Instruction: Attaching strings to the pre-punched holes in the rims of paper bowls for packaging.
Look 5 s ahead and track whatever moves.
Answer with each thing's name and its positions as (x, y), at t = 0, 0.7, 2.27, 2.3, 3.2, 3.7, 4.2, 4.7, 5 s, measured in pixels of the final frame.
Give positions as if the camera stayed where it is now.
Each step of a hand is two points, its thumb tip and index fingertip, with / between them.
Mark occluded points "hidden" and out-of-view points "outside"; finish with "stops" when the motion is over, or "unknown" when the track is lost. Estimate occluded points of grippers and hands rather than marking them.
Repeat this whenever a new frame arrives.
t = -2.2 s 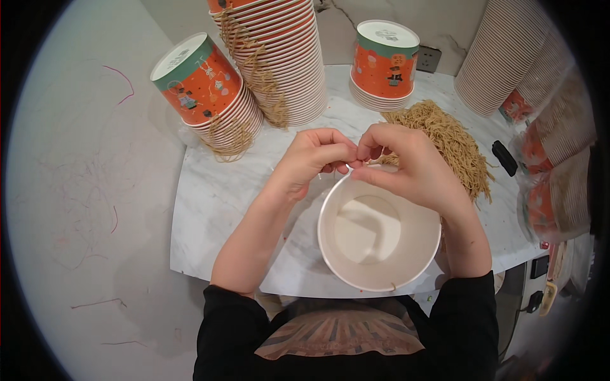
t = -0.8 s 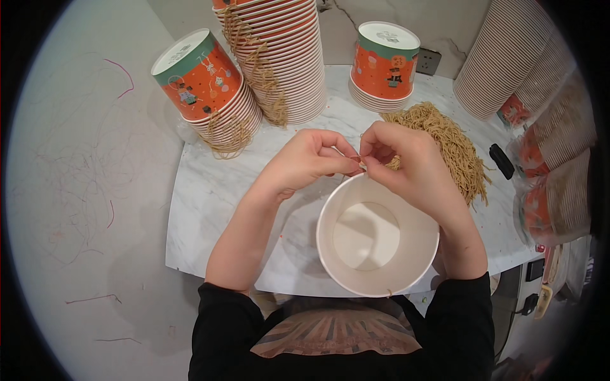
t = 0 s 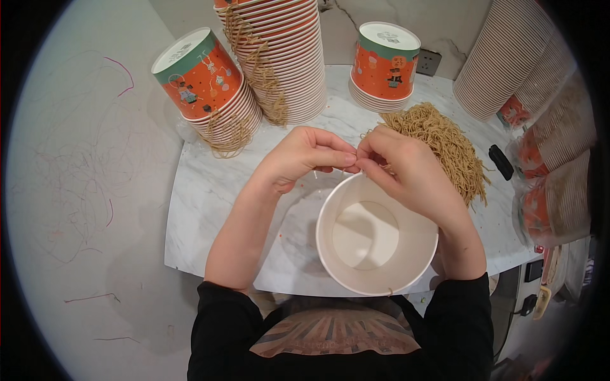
orange paper bowl with green band: (376, 233) (372, 228) (367, 220) (367, 220) (372, 225) stops
tan twine string: (351, 169) (355, 160) (357, 154) (357, 155) (358, 155) (355, 157) stops
left hand: (352, 159)/(353, 157) (350, 150)/(352, 148) (352, 139)/(359, 142) (351, 139)/(358, 142) (350, 135)/(352, 139) (352, 164)/(347, 156) (357, 150)/(354, 153) (352, 148)/(355, 150) (351, 144)/(352, 150)
right hand: (364, 164)/(368, 159) (365, 162)/(371, 155) (362, 151)/(370, 145) (362, 152)/(369, 145) (366, 156)/(368, 156) (364, 155)/(366, 155) (361, 156)/(363, 158) (358, 157)/(362, 159) (357, 161)/(363, 164)

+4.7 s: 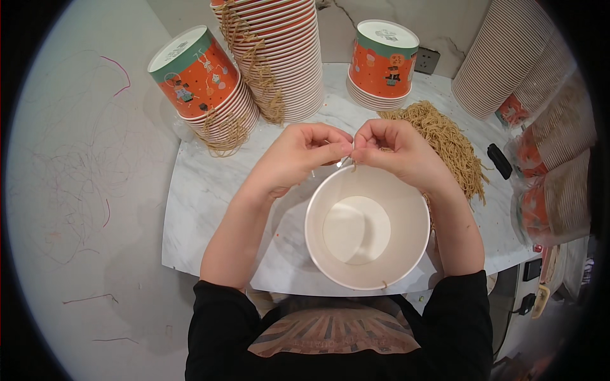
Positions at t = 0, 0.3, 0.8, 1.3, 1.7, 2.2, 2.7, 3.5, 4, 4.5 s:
tan twine string: (351, 156) (349, 154) (349, 154) (357, 159) (353, 157) (350, 155) (352, 151) (353, 151) (350, 148) (330, 135)
left hand: (349, 147)/(352, 148) (348, 142)/(350, 149) (340, 135)/(342, 144) (352, 148)/(355, 149) (345, 155)/(343, 155) (339, 154)/(342, 151) (345, 144)/(342, 142) (349, 132)/(354, 133) (350, 128)/(346, 130) (332, 117)/(325, 116)
right hand: (356, 156)/(360, 158) (355, 160)/(360, 163) (360, 155)/(364, 156) (363, 154)/(366, 156) (363, 160)/(368, 159) (362, 160)/(366, 162) (349, 141)/(348, 153) (350, 144)/(350, 152) (354, 146)/(353, 154) (367, 156)/(361, 157)

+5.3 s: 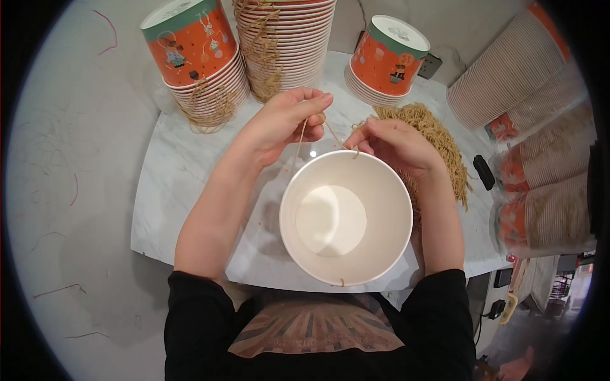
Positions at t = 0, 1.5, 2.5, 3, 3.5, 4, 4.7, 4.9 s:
orange paper bowl with green band: (346, 218) (263, 16) (178, 23) (178, 28) stops
tan twine string: (324, 120) (241, 115) (188, 70) (191, 80) stops
orange paper bowl with green band: hidden hidden hidden hidden hidden hidden (308, 51) (314, 63)
orange paper bowl with green band: (390, 56) (390, 56) (390, 56) (390, 56) (391, 45) (398, 28) (405, 8) (404, 33)
left hand: (330, 95)/(327, 101) (203, 86)/(173, 69) (169, 78)/(165, 85) (177, 112)/(164, 110) (187, 106)/(173, 103) (200, 115)/(182, 108) (326, 79)/(323, 67) (338, 97)/(334, 85)
right hand: (365, 132)/(350, 140) outside (174, 19)/outside (319, 35)/(339, 8) (393, 35)/(404, 32) (400, 22)/(411, 18) (466, 52)/(473, 43) (464, 74)/(468, 63)

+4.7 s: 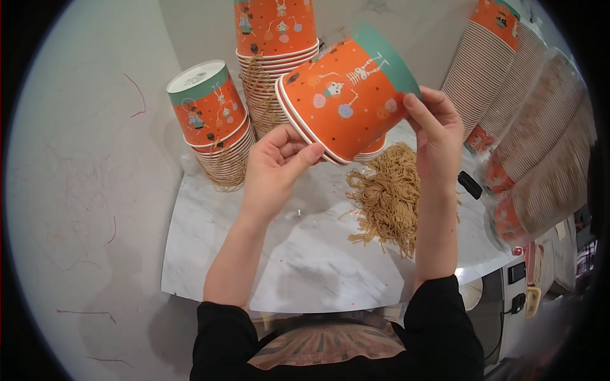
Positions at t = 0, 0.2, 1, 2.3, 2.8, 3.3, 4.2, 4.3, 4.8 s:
orange paper bowl with green band: (303, 126) (308, 132) (308, 154) (285, 177) (300, 179) (305, 185) (323, 191) (322, 188) (320, 182)
orange paper bowl with green band: (351, 95) (357, 106) (424, 73) (355, 113) stops
tan twine string: hidden hidden hidden hidden (346, 166) (309, 147) (333, 149) (332, 152) (327, 158)
left hand: (317, 144)/(315, 135) (327, 154)/(323, 146) (268, 159)/(271, 150) (278, 154)/(277, 148) (283, 149)/(292, 147) (304, 150)/(307, 154) (314, 165)/(313, 137) (313, 165)/(313, 132) (313, 171)/(321, 142)
right hand: (408, 98)/(414, 88) (414, 113)/(416, 103) (458, 96)/(462, 94) (346, 218)/(346, 214) (348, 151)/(347, 148) (313, 155)/(311, 151) (340, 153)/(340, 145) (340, 158)/(340, 147) (338, 164)/(334, 153)

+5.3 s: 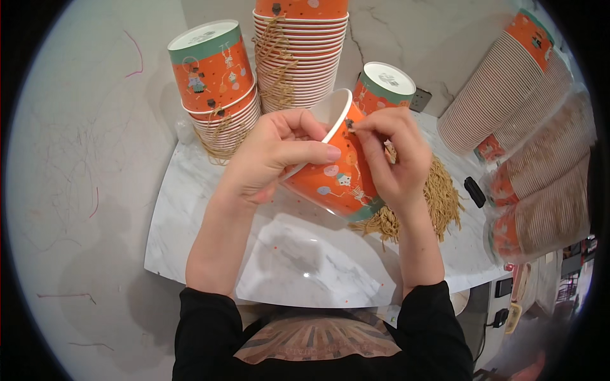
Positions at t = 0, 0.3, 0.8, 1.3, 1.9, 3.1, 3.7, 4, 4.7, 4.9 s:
orange paper bowl with green band: (335, 167) (286, 170) (250, 157) (327, 173) (335, 176) (332, 182) (335, 217) (339, 255) (353, 232) (359, 221)
tan twine string: (353, 130) (270, 107) (264, 161) (316, 238) (318, 240) (355, 150) (364, 173) (353, 167) (368, 159) (363, 155)
left hand: (331, 154)/(325, 141) (274, 120)/(270, 102) (234, 123)/(241, 100) (327, 154)/(333, 126) (338, 161)/(347, 134) (326, 143)/(325, 142) (354, 177)/(348, 168) (354, 185)/(354, 177) (360, 170)/(365, 162) (354, 151)/(359, 145)
right hand: (361, 135)/(360, 125) (283, 110)/(273, 101) (277, 163)/(272, 157) (350, 152)/(353, 145) (357, 153)/(362, 147) (373, 147)/(369, 140) (372, 164)/(364, 161) (364, 167)/(357, 163) (371, 164)/(372, 154) (371, 157)/(372, 150)

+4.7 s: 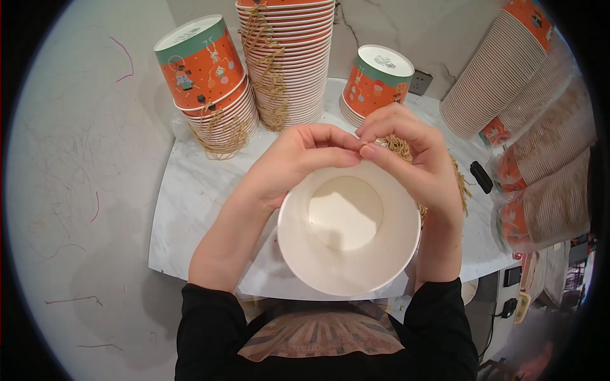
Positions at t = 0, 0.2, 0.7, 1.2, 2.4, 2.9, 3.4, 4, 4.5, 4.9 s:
orange paper bowl with green band: (349, 224) (356, 212) (367, 214) (358, 233) (347, 228) stops
tan twine string: (362, 145) (357, 141) (356, 117) (329, 131) (324, 122) (324, 161) (323, 164) (327, 166) stops
left hand: (354, 158)/(360, 148) (348, 138)/(354, 130) (336, 118)/(347, 91) (324, 121)/(329, 86) (338, 132)/(339, 91) (315, 161)/(318, 159) (311, 165)/(318, 151) (319, 165)/(324, 148) (312, 166)/(320, 161) (328, 168)/(326, 148)
right hand: (366, 151)/(366, 139) (366, 142)/(366, 136) (370, 140)/(367, 139) (337, 176)/(335, 175) (331, 171)/(328, 169) (335, 162)/(333, 162) stops

